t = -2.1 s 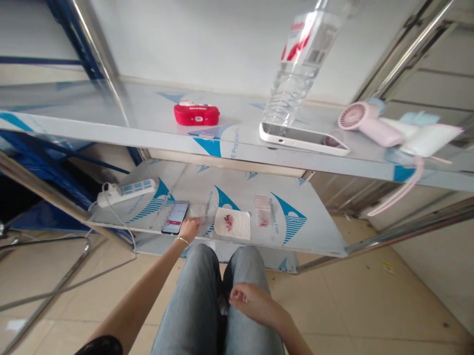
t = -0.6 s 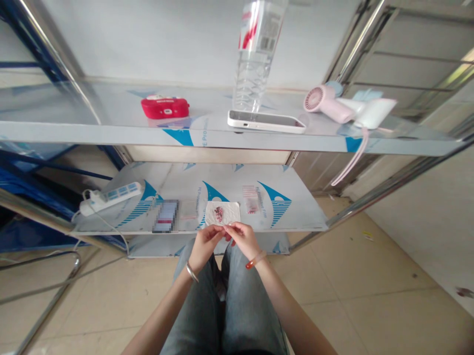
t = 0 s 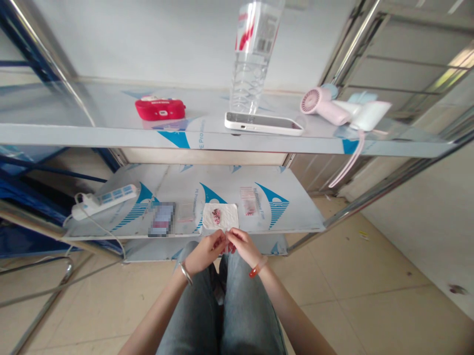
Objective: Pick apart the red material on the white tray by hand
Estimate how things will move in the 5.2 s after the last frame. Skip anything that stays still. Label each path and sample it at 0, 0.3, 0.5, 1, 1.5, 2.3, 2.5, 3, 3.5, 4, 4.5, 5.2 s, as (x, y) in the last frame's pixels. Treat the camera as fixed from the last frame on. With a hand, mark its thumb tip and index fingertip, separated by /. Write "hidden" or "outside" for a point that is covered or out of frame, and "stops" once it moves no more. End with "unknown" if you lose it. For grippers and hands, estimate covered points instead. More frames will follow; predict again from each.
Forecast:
small clear zip bag: (224, 244) (221, 245) (220, 242) (223, 239) (220, 238) (196, 227) (201, 225) (207, 221) stops
left hand: (229, 241)/(226, 247) (221, 238)/(222, 245) (214, 236)/(213, 239) (220, 240)/(220, 243) (221, 246)/(222, 228) (198, 224)/(193, 217) (202, 224)/(196, 214) (209, 226)/(204, 214) (212, 217)/(208, 208) (211, 219)/(208, 211) stops
right hand: (226, 233)/(229, 242) (226, 236)/(226, 245) (227, 239)/(227, 243) (224, 239)/(221, 233) (222, 243)/(219, 231) (217, 221)/(221, 221) (220, 222)/(222, 220) (220, 215)/(220, 217) (219, 216)/(221, 216) (220, 212)/(221, 214) (219, 209)/(217, 210) (216, 217)/(215, 218)

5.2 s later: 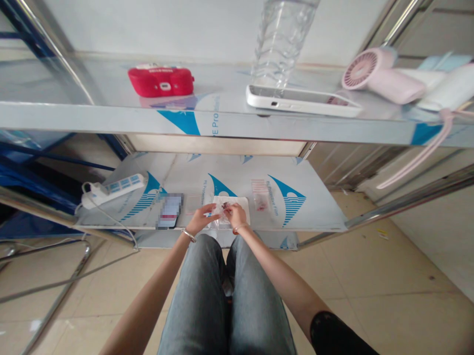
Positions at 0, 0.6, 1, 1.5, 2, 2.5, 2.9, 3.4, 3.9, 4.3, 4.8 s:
right hand: (225, 211)/(224, 211) (226, 215)/(225, 216) (227, 206)/(227, 207) (230, 201)/(228, 203) (230, 218)/(229, 217) (231, 202)/(232, 204) (220, 203)/(221, 207) (228, 213)/(231, 214) stops

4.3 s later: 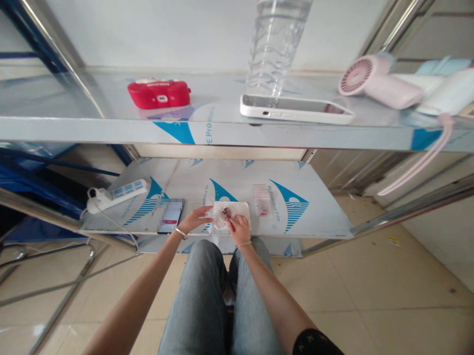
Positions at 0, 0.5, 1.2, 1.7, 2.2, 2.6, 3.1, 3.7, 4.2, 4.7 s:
small clear zip bag: (219, 218) (220, 219) (221, 222) (217, 220) (217, 217) (220, 220) (225, 234) (232, 252) (231, 249) (241, 250)
left hand: (214, 220)/(215, 208) (216, 220)/(217, 208) (221, 222)/(222, 208) (215, 222)/(215, 210) (212, 221)/(210, 210) (221, 219)/(220, 208) (229, 229)/(219, 227) (225, 238)/(222, 240) (222, 245)/(220, 239) (235, 242)/(232, 241)
right hand: (230, 222)/(228, 220) (229, 221)/(230, 221) (223, 212)/(224, 212) (224, 212)/(223, 212) (227, 202)/(226, 203) (217, 207)/(217, 208) (220, 237)/(223, 219) (243, 241)/(239, 236) (244, 235)/(242, 230) (250, 243)/(247, 238)

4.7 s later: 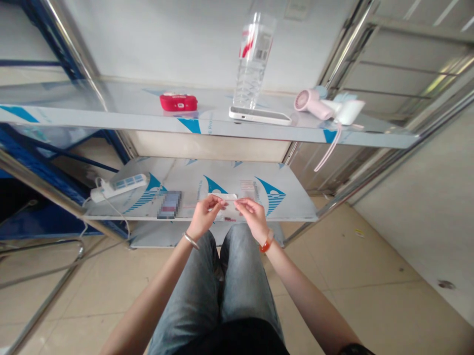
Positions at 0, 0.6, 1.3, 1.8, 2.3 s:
small clear zip bag: (230, 209) (229, 210) (234, 211) (247, 198) (248, 191)
left hand: (226, 201)/(224, 205) (231, 202)/(230, 206) (232, 203)/(233, 207) (244, 197)/(245, 201) (240, 203)/(238, 194)

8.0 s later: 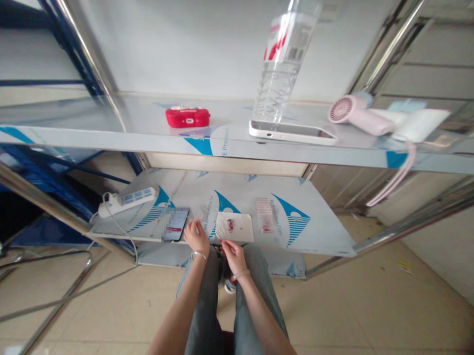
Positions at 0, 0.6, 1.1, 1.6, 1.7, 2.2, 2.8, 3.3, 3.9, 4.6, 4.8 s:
small clear zip bag: (200, 221) (219, 237) (225, 252) (229, 242) (229, 239) (226, 230) (222, 231) (225, 232) stops
left hand: (198, 222)/(199, 219) (221, 233)/(214, 228) (223, 248)/(219, 244) (229, 244)/(230, 239) (229, 243)/(229, 239) (225, 226)/(220, 232) (224, 226)/(218, 236) (230, 228)/(222, 236) (227, 225)/(223, 234) stops
right hand: (223, 241)/(219, 242) (224, 236)/(220, 236) (227, 249)/(227, 253) (232, 240)/(229, 241) (233, 236)/(231, 238) (227, 227)/(226, 228) (224, 228)/(222, 228) (225, 227)/(223, 228) (225, 228)/(225, 229) (226, 224)/(227, 228) (225, 224)/(227, 230)

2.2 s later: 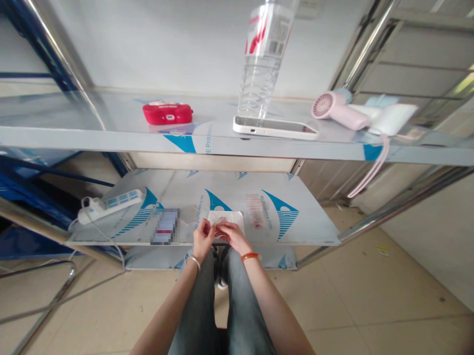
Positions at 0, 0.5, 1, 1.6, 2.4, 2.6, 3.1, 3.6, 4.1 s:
small clear zip bag: (216, 229) (213, 230) (216, 231) (217, 231) (218, 232) (217, 230) (217, 229) (216, 219) (214, 227)
left hand: (215, 226)/(211, 231) (215, 225)/(209, 235) (220, 227)/(213, 235) (217, 224)/(214, 234) (217, 225)/(217, 231) (216, 226)/(216, 232) (211, 226)/(211, 230) (212, 222)/(214, 218) (219, 233)/(218, 216)
right hand: (217, 227)/(216, 227) (214, 227)/(213, 228) (215, 226)/(214, 227) (216, 227)/(215, 228) (216, 223)/(218, 227) (216, 223)/(217, 229) (219, 223)/(218, 226) (214, 221)/(213, 212) (212, 228)/(212, 220)

